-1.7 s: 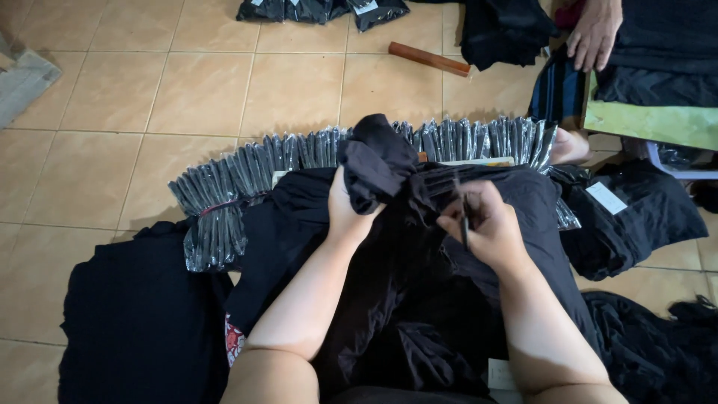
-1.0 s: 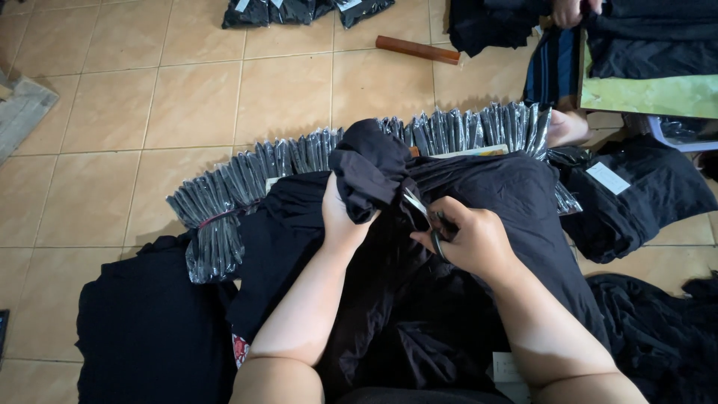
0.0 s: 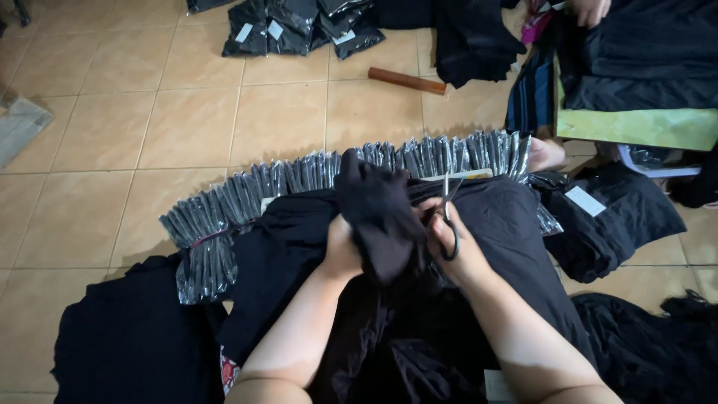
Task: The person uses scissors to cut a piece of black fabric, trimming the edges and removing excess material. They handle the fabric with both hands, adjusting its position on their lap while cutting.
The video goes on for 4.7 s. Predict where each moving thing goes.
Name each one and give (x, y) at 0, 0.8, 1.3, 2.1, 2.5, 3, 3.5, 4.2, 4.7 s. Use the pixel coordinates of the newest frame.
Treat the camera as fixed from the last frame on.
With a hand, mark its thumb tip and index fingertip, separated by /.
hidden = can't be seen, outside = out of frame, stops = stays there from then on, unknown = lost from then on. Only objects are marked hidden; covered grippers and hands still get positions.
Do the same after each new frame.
black-handled scissors: (445, 210) (498, 208) (457, 230) (436, 241) (426, 244) (423, 241) (462, 211) (425, 243) (462, 216)
black fabric garment: (393, 247) (430, 248) (409, 253) (399, 264) (398, 266) (397, 273) (406, 265) (401, 273) (408, 265)
left hand: (340, 202)/(350, 190) (393, 276)/(411, 259) (412, 259)/(358, 181) (390, 229)/(384, 229) (393, 235)/(387, 236) (400, 240)/(392, 241) (399, 239)/(392, 237) stops
right hand: (438, 220)/(428, 206) (473, 217)/(472, 191) (416, 252)/(443, 234) (427, 260)/(428, 233) (423, 268)/(426, 239) (420, 261)/(422, 235) (442, 216)/(445, 194) (423, 261)/(421, 234) (437, 229)/(436, 205)

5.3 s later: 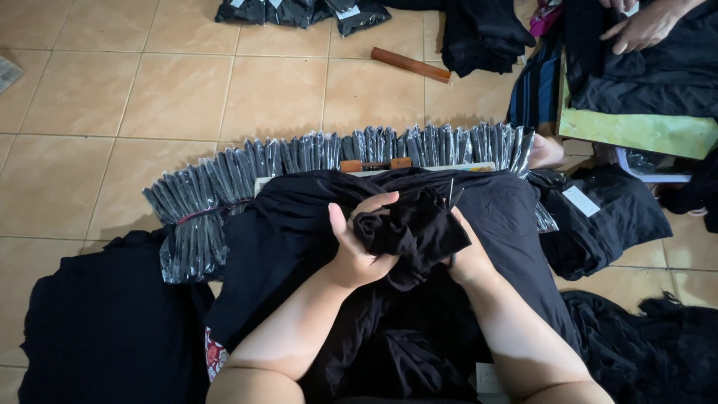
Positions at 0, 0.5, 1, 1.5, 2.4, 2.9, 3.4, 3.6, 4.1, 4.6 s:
black-handled scissors: (451, 202) (523, 194) (469, 246) (496, 204) (480, 230) (465, 229) (467, 226) (460, 233) (487, 224) (472, 228)
black fabric garment: (412, 252) (414, 254) (420, 261) (428, 259) (412, 261) (416, 268) (414, 266) (412, 266) (420, 268) (418, 269)
left hand: (397, 230)/(315, 202) (401, 240)/(349, 240) (408, 244)/(403, 249) (394, 283)/(406, 281) (395, 224)/(391, 218) (405, 236)/(402, 232) (411, 231)/(411, 236) (398, 229)/(404, 242) (413, 238)/(403, 249) (412, 232)/(405, 248)
right hand: (421, 243)/(427, 218) (496, 209)/(506, 181) (430, 250)/(450, 225) (460, 213)/(477, 201) (432, 238)/(460, 225) (424, 247)/(445, 218) (430, 236)/(445, 225) (424, 239)/(437, 230) (451, 221)/(469, 216) (430, 246)/(456, 213)

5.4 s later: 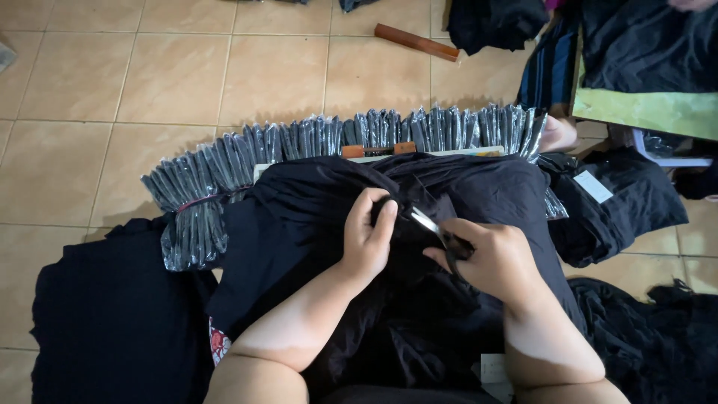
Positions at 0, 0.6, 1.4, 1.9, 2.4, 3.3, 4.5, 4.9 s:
black-handled scissors: (441, 233) (440, 235) (443, 230) (458, 224) (443, 234) (482, 226) (478, 208) (491, 223)
black fabric garment: (408, 252) (413, 259) (413, 260) (415, 254) (413, 260) (424, 259) (397, 243) (418, 252)
left hand: (395, 204)/(399, 205) (412, 216)/(411, 217) (409, 212)/(410, 208) (402, 205)/(403, 205) (411, 216)/(413, 213) (412, 218)/(412, 213) (410, 228)/(405, 173) (405, 252)/(406, 208)
right hand: (435, 249)/(446, 230) (429, 253)/(442, 230) (432, 252)/(447, 224) (439, 245)/(456, 215) (433, 254)/(445, 231) (450, 220)/(465, 201) (443, 229)/(455, 201) (450, 228)/(478, 211)

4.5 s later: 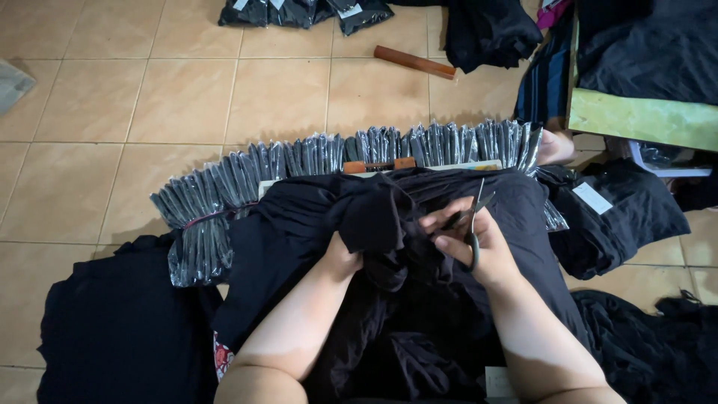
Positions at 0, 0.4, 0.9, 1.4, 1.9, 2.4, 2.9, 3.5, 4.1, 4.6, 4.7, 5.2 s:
black-handled scissors: (472, 220) (486, 234) (504, 220) (511, 239) (509, 220) (433, 245) (432, 242) (430, 239) (431, 234) (441, 268) (440, 270) (495, 217)
black fabric garment: (395, 256) (415, 264) (408, 259) (437, 265) (436, 263) (403, 269) (406, 274) (402, 270) (406, 269) (398, 260) (397, 260) (403, 244)
left hand: (407, 241)/(400, 187) (403, 264)/(403, 222) (370, 270)/(398, 228) (417, 263)/(433, 212) (426, 246)/(434, 243) (390, 221)/(397, 215) (402, 232)/(407, 224) (390, 221)/(397, 213) (407, 231)/(412, 225) (368, 212)/(375, 199) (366, 210)/(374, 200) (408, 235)/(382, 200)
right hand: (439, 242)/(450, 213) (445, 240)/(472, 223) (460, 222)/(490, 215) (464, 249)/(499, 238) (470, 217)/(505, 214) (429, 260)/(433, 240) (426, 257)/(432, 234) (426, 252)/(430, 228) (432, 246)/(431, 221) (422, 301)/(420, 251) (422, 292)/(420, 257) (462, 235)/(475, 207)

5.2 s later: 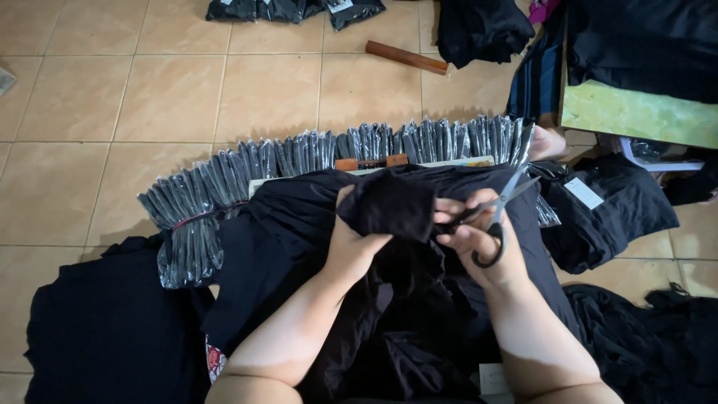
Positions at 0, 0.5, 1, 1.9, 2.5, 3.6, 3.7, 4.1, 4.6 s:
black-handled scissors: (494, 213) (468, 238) (486, 197) (571, 199) (566, 187) (458, 219) (449, 221) (476, 235) (478, 228)
black fabric garment: (401, 241) (410, 243) (421, 241) (371, 238) (374, 244) (389, 254) (392, 253) (396, 255) (399, 258)
left hand: (406, 233)/(380, 197) (409, 251)/(386, 197) (428, 250)/(395, 193) (320, 129)/(248, 103) (430, 288)/(443, 213) (393, 200)/(389, 199) (397, 211)/(393, 208) (412, 240)/(391, 209) (413, 244)/(415, 245)
right hand: (461, 232)/(474, 204) (428, 259)/(463, 214) (459, 203)/(468, 202) (581, 199)/(563, 180) (584, 184)/(559, 168) (421, 230)/(447, 205) (415, 230)/(439, 209) (433, 248)/(456, 231) (436, 239)/(459, 224)

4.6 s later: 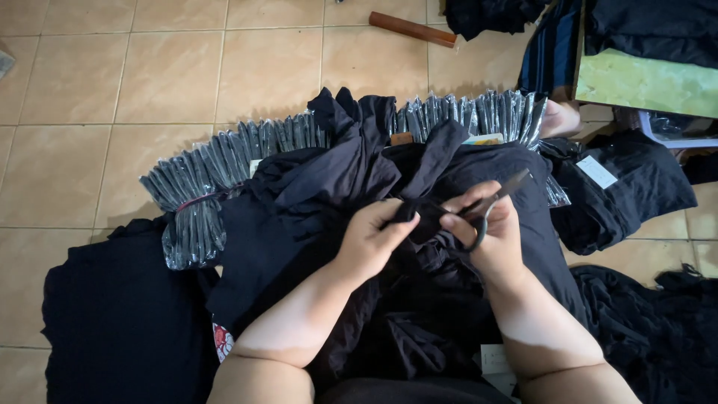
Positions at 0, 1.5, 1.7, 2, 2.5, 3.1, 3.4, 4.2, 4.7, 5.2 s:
black-handled scissors: (486, 206) (429, 218) (430, 215) (426, 217) (426, 216) (462, 218) (472, 199) (524, 179) (533, 168) (525, 169)
black fabric garment: (404, 238) (391, 234) (391, 234) (391, 236) (391, 236) (398, 234) (404, 234) (425, 228) (366, 211) (351, 210)
left hand: (418, 223)/(421, 225) (390, 204)/(387, 213) (388, 201)/(385, 212) (396, 205)/(391, 218) (404, 203)/(393, 224) (403, 203)/(385, 231) (415, 215)/(402, 230) (442, 264)/(424, 198) (361, 171)/(351, 147) (331, 168)/(328, 167)
right hand: (442, 218)/(466, 203) (420, 228)/(426, 203) (420, 225)/(426, 200) (421, 227)/(423, 201) (427, 226)/(424, 200) (437, 207)/(447, 185) (435, 219)/(445, 194) (484, 180)/(508, 163) (506, 163)/(524, 148) (500, 165)/(517, 149)

